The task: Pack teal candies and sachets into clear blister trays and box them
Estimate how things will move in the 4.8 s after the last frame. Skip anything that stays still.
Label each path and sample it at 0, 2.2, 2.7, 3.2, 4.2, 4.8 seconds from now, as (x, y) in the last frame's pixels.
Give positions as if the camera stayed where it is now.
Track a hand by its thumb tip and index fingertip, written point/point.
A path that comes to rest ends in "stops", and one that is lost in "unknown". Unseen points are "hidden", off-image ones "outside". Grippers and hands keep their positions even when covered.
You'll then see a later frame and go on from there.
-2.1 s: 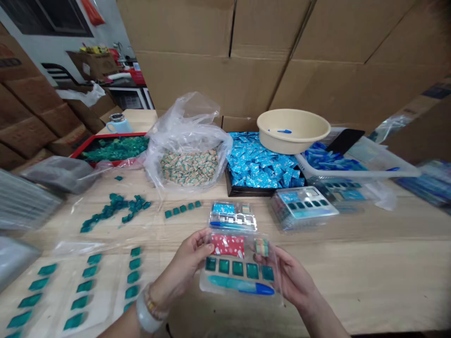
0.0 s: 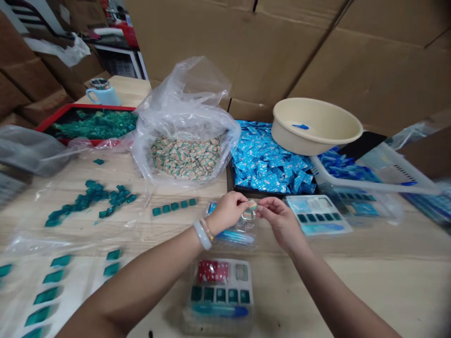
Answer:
clear blister insert with five teal candies: (174, 207) (174, 206) (163, 196) (223, 210) (232, 227) (235, 231)
left hand: (252, 202)/(250, 206) (163, 213)/(164, 206) (156, 205)/(161, 193) (189, 235)/(214, 222) (214, 219)/(212, 220) (219, 220)/(215, 209)

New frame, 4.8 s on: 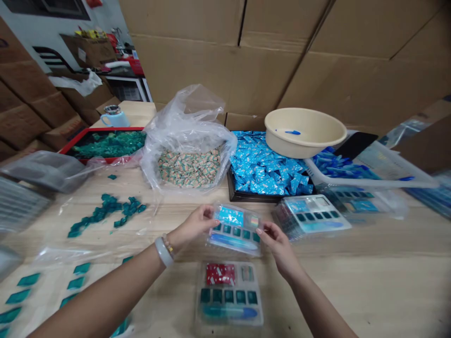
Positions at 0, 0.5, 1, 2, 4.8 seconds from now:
clear blister tray with blue sachet and blue pen: (236, 229) (237, 226) (245, 218) (298, 299) (293, 291)
clear blister insert with five teal candies: (237, 232) (236, 226) (244, 218) (299, 301) (292, 294)
small striped wrapped candy: (253, 222) (256, 214) (263, 205) (351, 270) hidden
left hand: (222, 222)/(218, 213) (219, 215)/(221, 208) (225, 214)/(229, 210) (285, 302)/(280, 280) unknown
right hand: (258, 230)/(258, 224) (268, 214)/(263, 209) (267, 211)/(263, 203) (376, 284)/(355, 271) unknown

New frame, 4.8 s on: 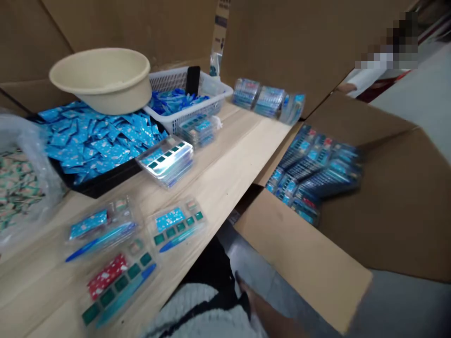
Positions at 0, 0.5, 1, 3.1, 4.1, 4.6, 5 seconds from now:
clear blister tray with blue sachet and blue pen: (101, 230) (101, 230) (101, 230) (101, 230) (101, 239) (92, 232) (95, 226)
clear blister insert with five teal candies: outside outside outside outside (113, 236) (102, 229) (105, 226)

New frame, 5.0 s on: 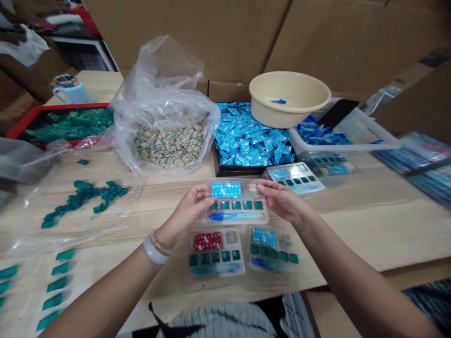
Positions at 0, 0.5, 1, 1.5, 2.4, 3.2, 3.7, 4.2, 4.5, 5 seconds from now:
clear blister tray with blue sachet and blue pen: (236, 202) (280, 299) (209, 251) (208, 255) stops
clear blister tray with red sachet and blue pen: hidden (218, 206) (218, 206) (218, 206) (218, 206) (219, 205) (217, 206) (219, 205) (225, 195) (196, 193)
clear blister insert with five teal candies: (236, 205) (277, 304) (209, 255) stops
clear blister insert with five teal candies: (56, 285) (56, 285) (56, 285) (56, 285) (67, 284) (219, 207) (217, 208) (220, 207) (225, 195) (196, 195)
small striped wrapped candy: hidden hidden hidden hidden hidden (231, 192) (231, 192) (231, 192) (240, 179) (242, 188)
left hand: (216, 201)/(214, 190) (253, 290)/(256, 267) (187, 258)/(187, 238) (117, 238)/(125, 233) unknown
right hand: (258, 188)/(255, 182) (316, 285)/(301, 267) (230, 242)/(230, 227) (132, 233)/(131, 223) (109, 256)/(110, 248) (238, 202)/(238, 196) (236, 202)/(235, 197) (237, 201)/(236, 196) (250, 177)/(238, 180) (243, 183)/(239, 181)

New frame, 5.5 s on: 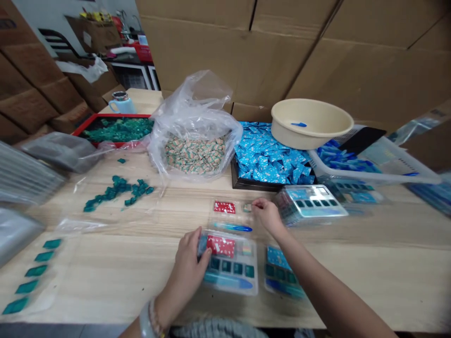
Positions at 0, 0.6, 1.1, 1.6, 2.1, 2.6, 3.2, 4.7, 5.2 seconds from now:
clear blister insert with five teal candies: (36, 271) (36, 271) (70, 277) (220, 211) (240, 212) (234, 207) (221, 205) (229, 212) (231, 211)
left hand: (207, 247)/(202, 229) (124, 246)/(112, 233) (76, 295)/(76, 290) (204, 215)/(210, 195) (227, 187)/(229, 185) (215, 194)/(223, 194) (212, 203)/(215, 196) (215, 214)/(218, 207) (223, 207)/(221, 199)
right hand: (252, 206)/(252, 206) (250, 206)/(250, 209) (171, 221)/(167, 215) (243, 211)/(247, 217) (257, 205)/(260, 208) (254, 198)/(256, 200) (242, 196)/(245, 199) (246, 198)/(251, 204) (249, 201)/(254, 205)

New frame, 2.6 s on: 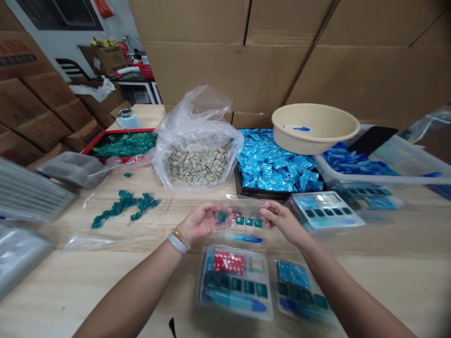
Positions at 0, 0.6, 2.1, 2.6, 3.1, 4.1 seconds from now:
clear blister tray with red sachet and blue pen: (243, 231) (243, 231) (243, 231) (243, 231) (243, 226) (237, 284)
clear blister insert with five teal candies: (240, 221) (224, 219) (233, 227) (236, 225) (243, 227) (238, 290)
left hand: (219, 208)/(227, 207) (217, 218)/(220, 210) (220, 230)/(223, 222) (228, 222)/(225, 213) unknown
right hand: (260, 211)/(262, 212) (247, 209)/(251, 212) (251, 212)/(257, 217) (255, 214)/(260, 217) (258, 217)/(260, 217) (308, 276)/(313, 267)

